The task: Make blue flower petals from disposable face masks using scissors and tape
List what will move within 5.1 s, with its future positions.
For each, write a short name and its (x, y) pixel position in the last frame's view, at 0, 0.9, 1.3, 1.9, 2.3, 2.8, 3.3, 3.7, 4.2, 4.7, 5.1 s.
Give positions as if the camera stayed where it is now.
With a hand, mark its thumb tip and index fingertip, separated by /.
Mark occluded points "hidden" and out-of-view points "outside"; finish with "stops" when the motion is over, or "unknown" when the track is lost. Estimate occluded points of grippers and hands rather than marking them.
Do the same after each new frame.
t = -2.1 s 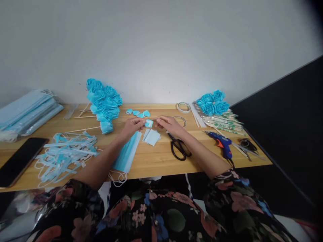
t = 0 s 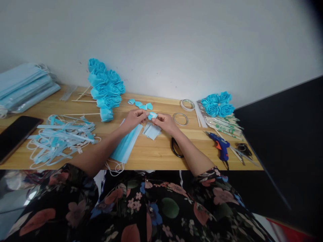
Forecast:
folded blue mask petal: (152, 116) (134, 110) (134, 108) (134, 105) stops
square piece of blue and white mask fabric: (153, 132) (153, 132) (153, 132) (153, 132) (153, 128) (154, 112) (154, 115) (152, 115) stops
left hand: (151, 114)/(146, 119) (129, 107)/(133, 106) (132, 113)/(136, 115) (144, 121)/(148, 122) (151, 123)/(150, 124) (156, 115)/(152, 115) (156, 120)/(152, 121) (151, 114)/(147, 117) (155, 117)/(152, 115) (154, 117)/(151, 117) (153, 116)/(151, 116)
right hand: (151, 119)/(154, 124) (160, 109)/(158, 114) (171, 103)/(169, 107) (154, 124)/(153, 123) (155, 122)/(154, 122) (160, 112)/(158, 109) (155, 119)/(150, 110) (155, 119)/(152, 108) (157, 117)/(152, 106) (157, 119)/(153, 114) (157, 119)/(152, 113)

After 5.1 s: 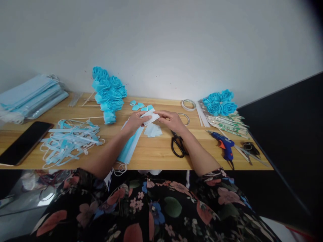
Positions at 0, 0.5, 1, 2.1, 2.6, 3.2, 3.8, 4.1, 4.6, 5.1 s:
left hand: (153, 117)/(152, 117) (153, 119)/(153, 113) (154, 120)/(154, 114) (152, 118)/(150, 105) (154, 116)/(150, 121) (154, 116)/(150, 122) (154, 117)/(151, 122) (154, 115)/(151, 121) (151, 114)/(149, 117) (150, 113)/(149, 117)
right hand: (158, 120)/(153, 114) (156, 118)/(156, 118) (156, 118)/(157, 118) (156, 120)/(152, 110) (155, 120)/(152, 110) (154, 120)/(152, 111) (154, 121)/(151, 112) (155, 120)/(152, 111) (159, 114)/(157, 103) (160, 116)/(153, 110)

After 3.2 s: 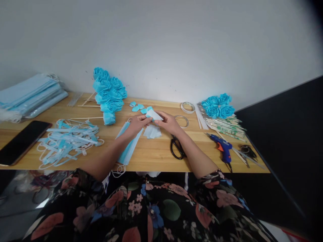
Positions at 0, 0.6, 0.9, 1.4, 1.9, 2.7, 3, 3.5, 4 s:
right hand: (154, 121)/(151, 113) (154, 122)/(151, 114) (155, 121)/(152, 113) (159, 115)/(157, 105) (159, 117)/(153, 112) (153, 121)/(154, 108) (155, 120)/(154, 109) (159, 119)/(153, 109) (154, 120)/(151, 120)

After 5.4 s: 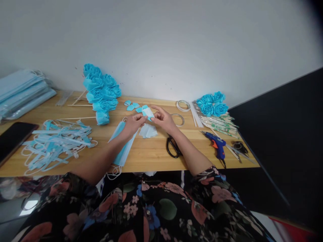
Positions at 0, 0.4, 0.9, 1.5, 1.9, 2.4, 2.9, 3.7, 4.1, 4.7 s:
square piece of blue and white mask fabric: (148, 113) (151, 113) (151, 119) (150, 121) (150, 121) (148, 122) (150, 119) (149, 113) (151, 116) (153, 119)
right hand: (151, 119)/(150, 107) (150, 120)/(149, 106) (151, 118)/(151, 117) (154, 120)/(151, 120) (155, 120)/(151, 119) (154, 120)/(150, 120) (150, 119)/(153, 120) (155, 114)/(153, 111) (152, 116)/(153, 117) (151, 119)/(148, 110)

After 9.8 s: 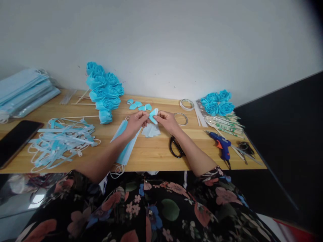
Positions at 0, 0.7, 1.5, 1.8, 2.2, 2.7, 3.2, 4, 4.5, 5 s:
left hand: (151, 115)/(148, 119) (153, 116)/(150, 121) (153, 117)/(149, 123) (149, 113)/(146, 119) (152, 115)/(148, 121) (152, 114)/(148, 121) (151, 113)/(147, 120) (153, 116)/(149, 122) (156, 119)/(150, 125) (157, 121)/(151, 126)
right hand: (153, 116)/(158, 120) (153, 117)/(158, 120) (158, 111)/(157, 112) (155, 117)/(151, 111) (154, 114)/(156, 119) (155, 115)/(153, 113) (152, 118)/(149, 119) (152, 117)/(151, 111) (154, 116)/(153, 117) (153, 117)/(153, 117)

